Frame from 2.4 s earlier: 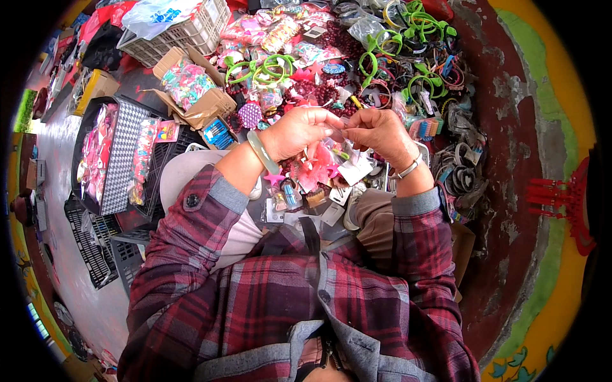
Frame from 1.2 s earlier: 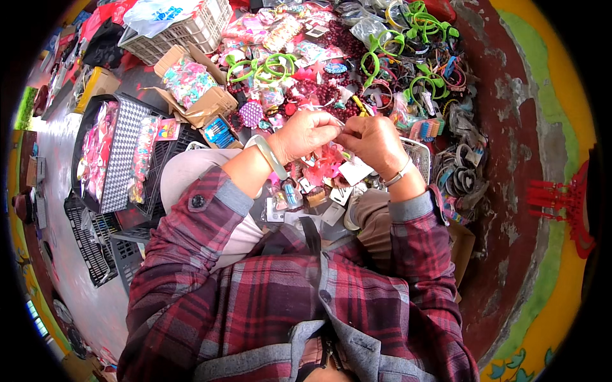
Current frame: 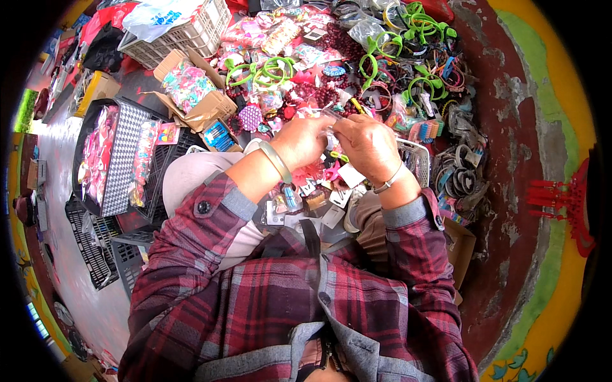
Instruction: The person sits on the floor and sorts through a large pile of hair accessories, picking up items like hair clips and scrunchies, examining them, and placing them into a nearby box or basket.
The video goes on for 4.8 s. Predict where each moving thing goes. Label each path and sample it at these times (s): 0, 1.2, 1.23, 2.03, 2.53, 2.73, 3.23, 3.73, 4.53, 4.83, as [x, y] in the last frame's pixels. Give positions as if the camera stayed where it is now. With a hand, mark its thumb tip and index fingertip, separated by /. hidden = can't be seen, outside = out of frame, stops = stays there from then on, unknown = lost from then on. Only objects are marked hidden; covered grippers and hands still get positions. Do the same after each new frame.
clear plastic bag of pink hair bows: [314, 164] [324, 110] [324, 110] [344, 124] [341, 131] [341, 131] [344, 127] [350, 134] [357, 139] [357, 141]
left hand: [328, 137]/[336, 120] [301, 92]/[311, 91] [301, 93]/[311, 91] [325, 128]/[329, 137] [324, 130]/[322, 145] [328, 133]/[327, 146] [340, 133]/[342, 142] [325, 98]/[329, 96] [344, 148]/[347, 144] [344, 145]/[347, 144]
right hand: [344, 135]/[346, 134] [330, 124]/[333, 110] [331, 124]/[333, 111] [366, 124]/[356, 112] [360, 130]/[353, 121] [358, 131]/[351, 123] [349, 132]/[343, 106] [357, 131]/[360, 124] [361, 132]/[355, 124] [364, 126]/[357, 125]

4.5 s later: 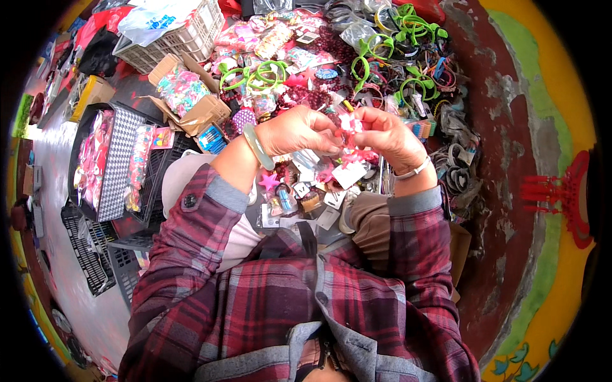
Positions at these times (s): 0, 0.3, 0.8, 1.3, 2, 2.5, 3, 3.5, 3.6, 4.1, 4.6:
clear plastic bag of pink hair bows: [350, 138] [350, 141] [351, 143] [346, 127] [346, 122] [341, 131] [339, 125] [332, 114] [332, 112] [337, 120] [340, 121]
left hand: [338, 148]/[340, 144] [337, 145]/[340, 144] [333, 146]/[340, 140] [339, 132]/[327, 125] [328, 120]/[322, 123] [333, 122]/[324, 126] [326, 119]/[328, 129] [317, 105]/[323, 118] [315, 103]/[322, 116] [324, 113]/[321, 123] [329, 116]/[325, 126]
right hand: [354, 131]/[348, 124] [357, 126]/[350, 125] [355, 130]/[351, 126] [353, 115]/[351, 107] [348, 118]/[346, 109] [338, 124]/[346, 119] [338, 124]/[341, 123] [346, 120]/[355, 99] [338, 131]/[348, 103] [348, 115]/[353, 122] [349, 120]/[360, 123]

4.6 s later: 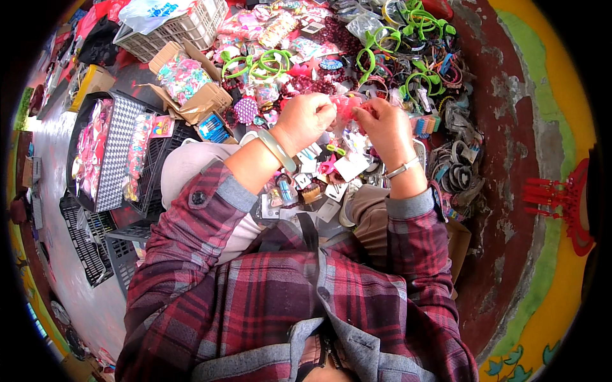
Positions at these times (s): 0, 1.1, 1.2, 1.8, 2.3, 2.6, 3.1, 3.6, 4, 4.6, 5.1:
clear plastic bag of pink hair bows: [345, 113] [354, 120] [353, 121] [344, 134] [340, 134] [341, 133] [344, 131] [344, 121] [343, 109] [348, 108] [350, 104]
left hand: [334, 107]/[329, 117] [338, 113]/[340, 90] [338, 121]/[344, 87] [346, 149]/[357, 137] [344, 115]/[354, 120] [343, 111]/[358, 114] [347, 110]/[361, 105] [337, 95]/[352, 90] [326, 78]/[350, 83] [337, 92]/[347, 99] [352, 100]/[358, 103]
right hand: [355, 112]/[366, 115] [360, 123]/[365, 112] [363, 128]/[367, 116] [360, 145]/[366, 140] [359, 131]/[358, 130] [359, 131]/[359, 129] [360, 121]/[358, 121] [379, 94]/[372, 86] [362, 99]/[355, 93] [368, 95]/[361, 95] [370, 95]/[365, 92]

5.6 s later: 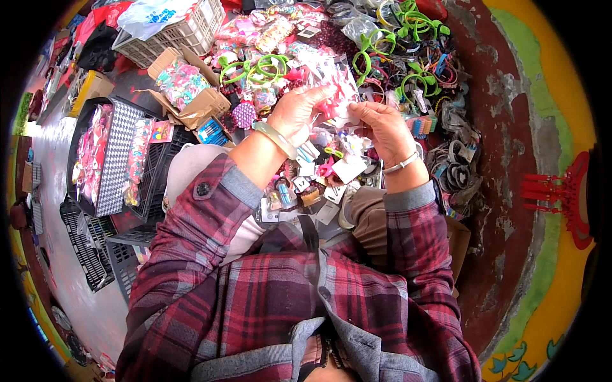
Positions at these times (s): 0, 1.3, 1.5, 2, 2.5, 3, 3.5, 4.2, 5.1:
clear plastic bag of pink hair bows: [333, 96] [355, 101] [358, 101] [349, 109] [345, 111] [342, 122] [343, 129] [351, 117] [322, 107]
left hand: [329, 85]/[334, 89] [347, 117]/[349, 105] [348, 116]/[355, 107] [343, 90]/[352, 85] [330, 78]/[349, 79] [338, 94]/[349, 89] [344, 115]/[349, 107] [338, 103]/[348, 95] [307, 74]/[322, 74]
right hand: [355, 105]/[349, 108] [369, 100]/[367, 96] [371, 99]/[369, 94] [360, 97]/[358, 103] [377, 89]/[364, 94] [361, 100]/[362, 90] [353, 112]/[352, 106] [390, 91]/[390, 90] [427, 117]/[431, 85]

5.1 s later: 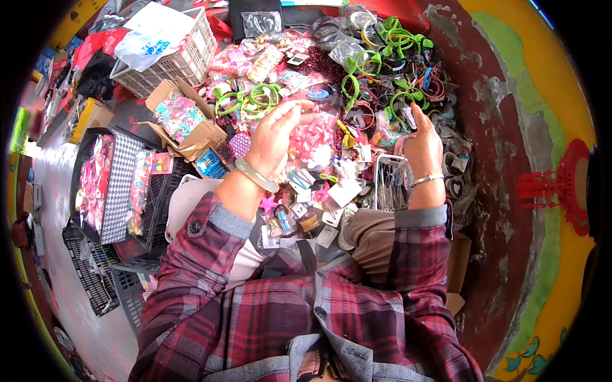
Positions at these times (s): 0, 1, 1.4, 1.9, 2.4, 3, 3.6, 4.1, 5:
clear plastic bag of pink hair bows: [312, 138] [327, 151] [329, 151] [330, 150] [329, 151] [330, 148] [330, 153] [330, 147] [325, 161]
left hand: [296, 108]/[310, 107] [311, 115]/[325, 120] [318, 122]/[329, 118] [309, 121]/[324, 119] [309, 114]/[326, 117] [318, 118]/[329, 124] [327, 136]/[335, 135] [324, 129]/[331, 130] [320, 149]/[320, 148]
right hand: [414, 136]/[416, 104] [355, 130]/[350, 127] [356, 131]/[350, 123] [363, 128]/[356, 125] [362, 131]/[356, 131] [364, 132]/[357, 132] [345, 139]/[346, 137] [358, 132]/[364, 135] [358, 138]/[366, 140]

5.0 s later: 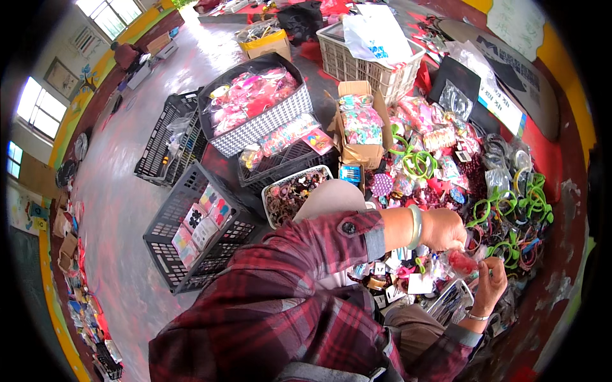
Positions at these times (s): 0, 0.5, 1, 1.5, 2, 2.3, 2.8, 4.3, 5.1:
clear plastic bag of pink hair bows: [461, 263] [446, 236] [243, 102] [261, 100] stops
left hand: [458, 250]/[456, 249] [442, 222]/[435, 220] [280, 98]/[284, 100] [266, 114]/[270, 114] [417, 157]/[420, 169] [457, 217]/[454, 223] [475, 261]/[478, 255] [433, 174]/[432, 169] [431, 179]/[426, 175]
right hand: [482, 262]/[484, 267] [471, 240]/[472, 245] [456, 224]/[455, 230] [445, 223]/[447, 231] [484, 229]/[469, 224] [501, 256]/[490, 249] [510, 263]/[501, 250] outside outside

